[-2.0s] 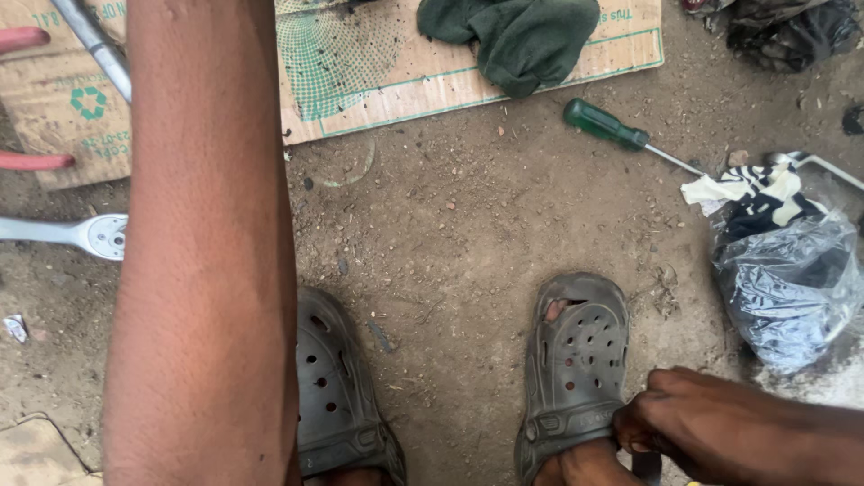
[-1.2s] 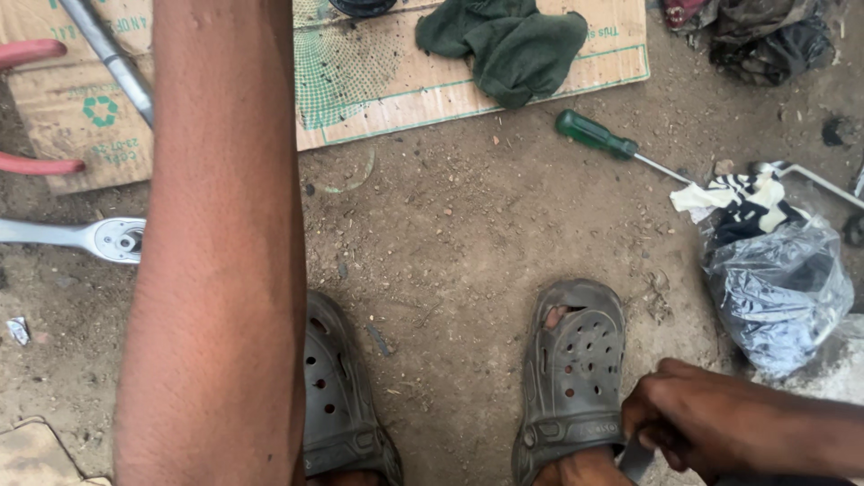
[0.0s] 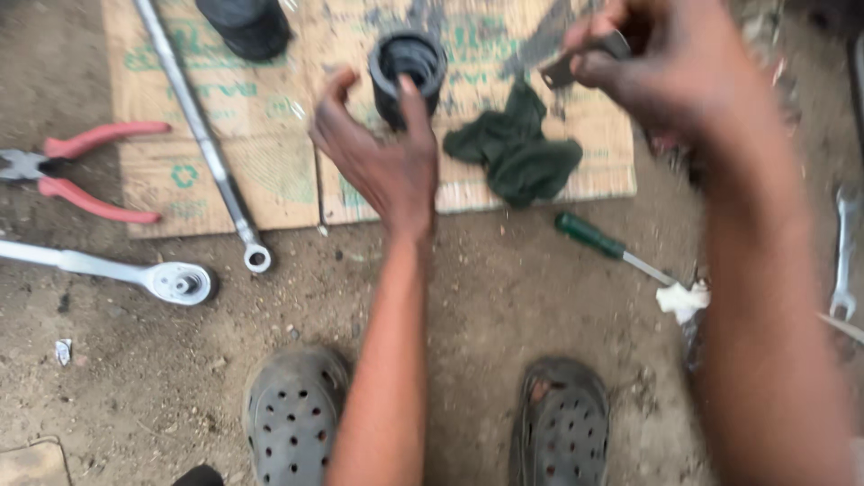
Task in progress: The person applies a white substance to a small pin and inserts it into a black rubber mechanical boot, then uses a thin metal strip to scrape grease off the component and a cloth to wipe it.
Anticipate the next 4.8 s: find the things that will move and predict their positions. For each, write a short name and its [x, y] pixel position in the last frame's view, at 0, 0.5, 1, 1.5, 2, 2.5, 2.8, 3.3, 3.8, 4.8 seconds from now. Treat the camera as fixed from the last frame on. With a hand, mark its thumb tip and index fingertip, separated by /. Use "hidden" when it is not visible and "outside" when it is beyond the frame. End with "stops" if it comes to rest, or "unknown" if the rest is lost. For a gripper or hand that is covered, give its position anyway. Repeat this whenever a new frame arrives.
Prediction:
black ribbed rubber boot: [406, 78] [406, 78] [406, 78] [420, 74] [422, 82] [422, 82] [422, 83] [424, 76] [448, 68] [450, 76]
thin flat metal blade: [583, 59] [609, 139] [597, 128] [560, 104] [547, 99] [504, 44] [496, 25] outside outside outside
left hand: [405, 83]/[352, 74] [358, 81]/[342, 56] [341, 79]/[297, 28] [453, 112]/[377, 51] [439, 128]/[388, 55] [439, 127]/[389, 50] [426, 132]/[392, 50] [423, 125]/[414, 48] [456, 123]/[438, 27] [439, 103]/[430, 53]
right hand: [588, 63]/[603, 42] [631, 104]/[620, 99] [600, 100]/[600, 84] [553, 115]/[568, 98] [539, 102]/[560, 81] [495, 49]/[499, 46] [482, 45]/[482, 40] [447, 18]/[461, 10] [475, 12]/[482, 1] [477, 36]/[488, 40]

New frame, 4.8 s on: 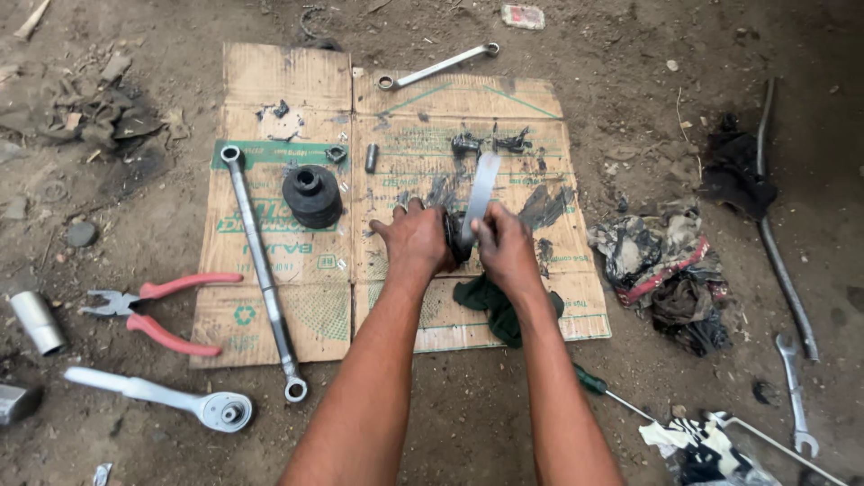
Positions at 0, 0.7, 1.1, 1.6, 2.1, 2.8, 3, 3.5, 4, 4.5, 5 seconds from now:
thin flat metal blade: [479, 196] [492, 187] [497, 188] [483, 202] [481, 206] [478, 213] [474, 214] [484, 217] [483, 212] [487, 208] [499, 215]
left hand: [446, 257]/[438, 221] [458, 265]/[432, 224] [456, 256]/[427, 199] [439, 265]/[427, 217] [438, 260]/[428, 229] [439, 266]/[424, 221] [437, 253]/[430, 197] [433, 251]/[424, 201] [442, 263]/[421, 206] [434, 243]/[425, 219] [426, 242]/[414, 203]
right hand: [478, 219]/[485, 221] [482, 215]/[486, 215] [486, 207]/[490, 206] [480, 220]/[483, 214] [473, 224]/[477, 221] [470, 232]/[474, 229] [466, 232]/[470, 231] [469, 235]/[471, 231] [468, 232]/[470, 228] [473, 227]/[476, 224] [479, 234]/[482, 227]

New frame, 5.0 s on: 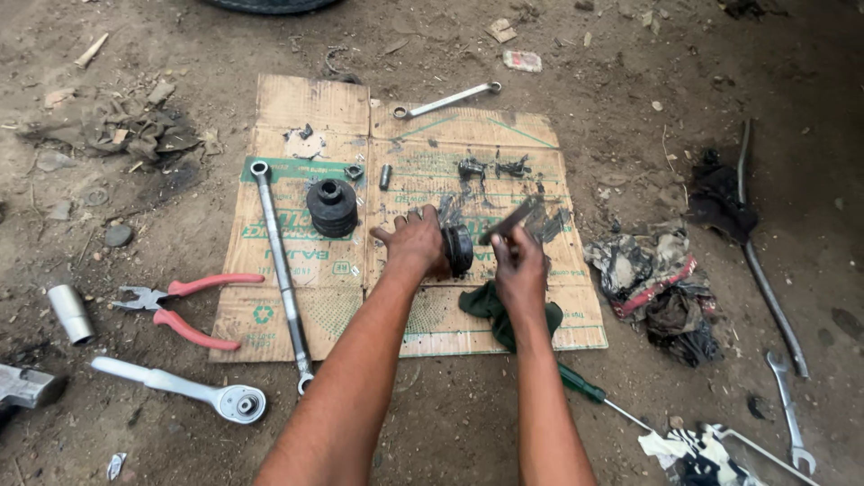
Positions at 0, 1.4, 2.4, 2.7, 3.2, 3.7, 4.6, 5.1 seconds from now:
thin flat metal blade: [510, 221] [502, 227] [499, 214] [487, 234] [495, 226] [499, 228] [481, 199] [467, 194]
left hand: [439, 251]/[428, 214] [452, 273]/[428, 227] [454, 272]/[425, 225] [453, 272]/[424, 226] [452, 270]/[426, 228] stops
right hand: [492, 239]/[494, 233] [488, 244]/[490, 238] [485, 238]/[486, 235] [479, 249]/[481, 249] [485, 244]/[490, 247] [485, 243]/[485, 246] [473, 222]/[473, 219] [467, 220]/[472, 221]

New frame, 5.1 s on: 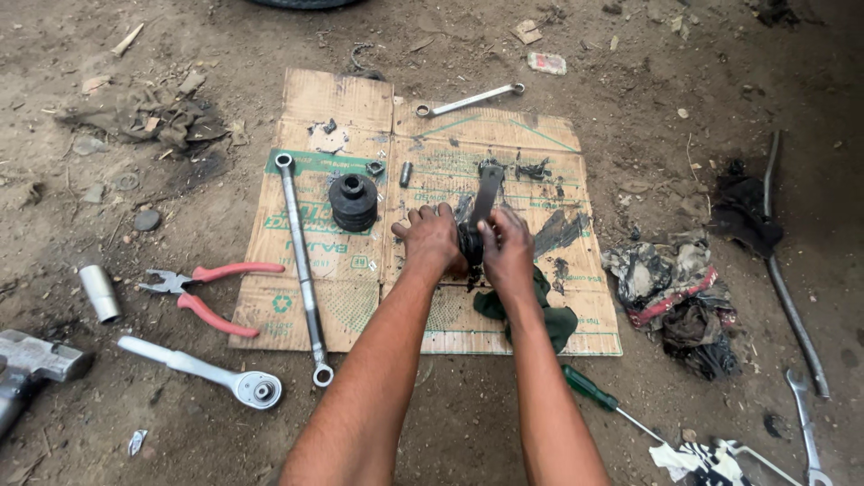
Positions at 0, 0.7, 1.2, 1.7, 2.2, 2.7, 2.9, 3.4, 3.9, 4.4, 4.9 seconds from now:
black ribbed rubber boot: [467, 243] [463, 243] [465, 248] [466, 248] [464, 247] [468, 246] [474, 232] [456, 221] [451, 235] stops
thin flat metal blade: [485, 198] [490, 248] [495, 231] [505, 254] [493, 254] [499, 242] [503, 231] [485, 242] [514, 236] [485, 209] [483, 212]
left hand: [460, 272]/[439, 218] [457, 274]/[438, 233] [458, 277]/[440, 246] [457, 275]/[435, 221] [458, 276]/[441, 229] [447, 241]/[440, 231] [458, 247]/[446, 225] [454, 253]/[428, 231] [450, 267]/[421, 238] [447, 276]/[427, 219] [437, 266]/[425, 238]
right hand: [483, 224]/[488, 225] [485, 262]/[493, 260] [484, 251]/[485, 249] [493, 248]/[493, 243] [488, 265]/[488, 264] [491, 252]/[496, 249] [492, 246]/[494, 241] [479, 255]/[481, 250] [497, 255]/[502, 255] [476, 230]/[477, 225] [475, 232]/[472, 225]

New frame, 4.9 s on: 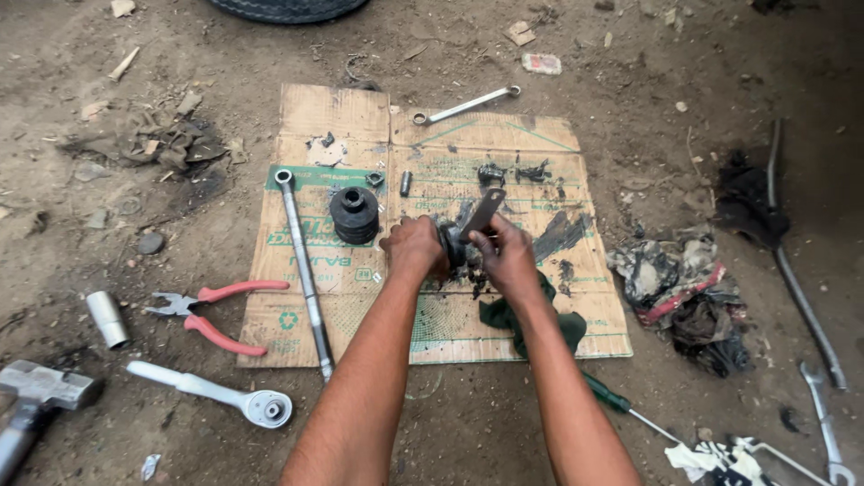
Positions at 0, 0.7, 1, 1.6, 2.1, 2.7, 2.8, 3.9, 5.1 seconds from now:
thin flat metal blade: [481, 216] [477, 242] [469, 224] [457, 258] [483, 233] [487, 246] [493, 241] [478, 213] [497, 245]
left hand: [438, 271]/[426, 243] [440, 272]/[411, 224] [438, 272]/[417, 234] [436, 272]/[418, 245] [451, 270]/[434, 235] [437, 274]/[430, 228] [439, 276]/[426, 225] [447, 284]/[429, 250] [446, 254]/[436, 226]
right hand: [474, 236]/[471, 229] [468, 259]/[467, 251] [460, 246]/[460, 239] [462, 266]/[462, 260] [471, 252]/[472, 245] [477, 257]/[481, 253] [480, 254]/[482, 251] [474, 236]/[476, 232] [484, 256]/[492, 251]

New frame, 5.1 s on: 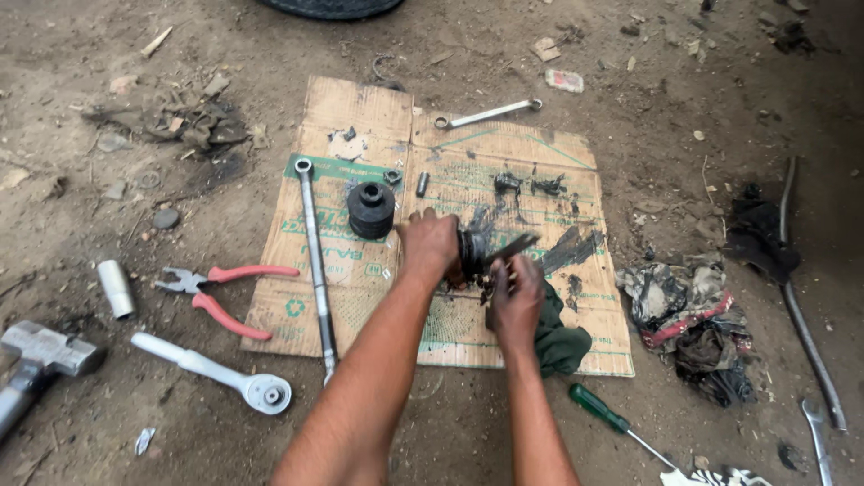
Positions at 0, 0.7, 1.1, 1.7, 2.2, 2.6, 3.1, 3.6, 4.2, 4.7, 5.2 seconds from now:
black ribbed rubber boot: [470, 252] [468, 253] [470, 250] [465, 241] [460, 235] [461, 235] [461, 236] [473, 237] [467, 222] [443, 234] [448, 229]
thin flat metal blade: [510, 250] [493, 257] [514, 242] [527, 252] [476, 255] [464, 249] [460, 239] [468, 238] [540, 275] [489, 286] [468, 279]
left hand: [456, 256]/[448, 226] [455, 264]/[443, 221] [466, 282]/[445, 224] [476, 276]/[434, 221] [473, 266]/[431, 224] [457, 261]/[438, 225] [448, 249]/[440, 223] [457, 248]/[450, 227] [464, 259]/[445, 190] [461, 244]/[452, 211] [481, 242]/[444, 212]
right hand: [497, 260]/[505, 256] [490, 268]/[495, 262] [505, 251]/[509, 250] [529, 258]/[518, 248] [484, 274]/[486, 250] [470, 267]/[477, 259] [464, 247]/[468, 255] [473, 248]/[478, 256] [550, 272]/[541, 278] [478, 278]/[487, 273] [461, 279]/[469, 270]

